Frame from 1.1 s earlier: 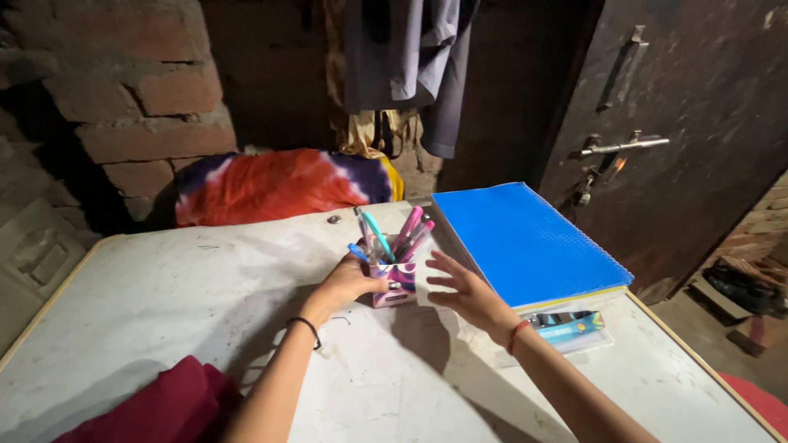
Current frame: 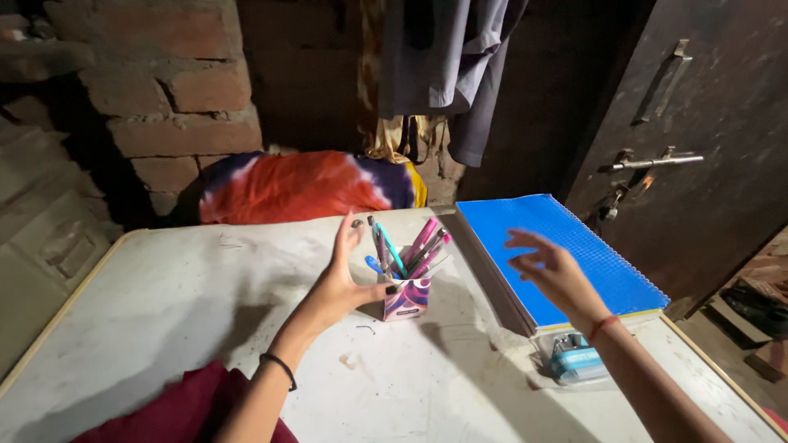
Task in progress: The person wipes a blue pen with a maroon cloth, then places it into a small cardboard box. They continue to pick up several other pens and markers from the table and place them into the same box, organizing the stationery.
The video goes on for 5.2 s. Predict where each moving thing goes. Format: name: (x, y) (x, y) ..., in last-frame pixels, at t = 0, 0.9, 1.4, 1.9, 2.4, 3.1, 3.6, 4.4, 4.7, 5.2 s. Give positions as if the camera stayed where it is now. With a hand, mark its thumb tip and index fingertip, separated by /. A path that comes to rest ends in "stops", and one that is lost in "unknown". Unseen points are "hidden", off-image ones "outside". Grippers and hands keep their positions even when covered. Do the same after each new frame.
small patterned cardboard box of pens: (405, 297) (347, 307) (339, 304) (353, 296) stops
stack of notebooks with blue cover: (557, 258) (557, 258) (557, 258) (557, 258) (557, 258) (566, 258) (562, 253) (514, 265) (477, 274) (479, 276)
left hand: (393, 291)/(347, 215) (311, 334)/(295, 281) (329, 329)/(313, 286) (349, 312)/(334, 284) (347, 322)/(304, 282) (554, 312)/(518, 276) (552, 297)/(519, 265) (480, 305)/(453, 273) (443, 318)/(418, 285) (449, 338)/(424, 306)
right hand: (510, 265)/(506, 232) (359, 324)/(352, 284) (351, 328)/(356, 297) (368, 318)/(368, 289) (373, 323)/(386, 267) (591, 263)/(609, 252) (600, 261)/(612, 252) (549, 278)/(561, 266) (519, 286)/(530, 270) (604, 392)/(603, 331)

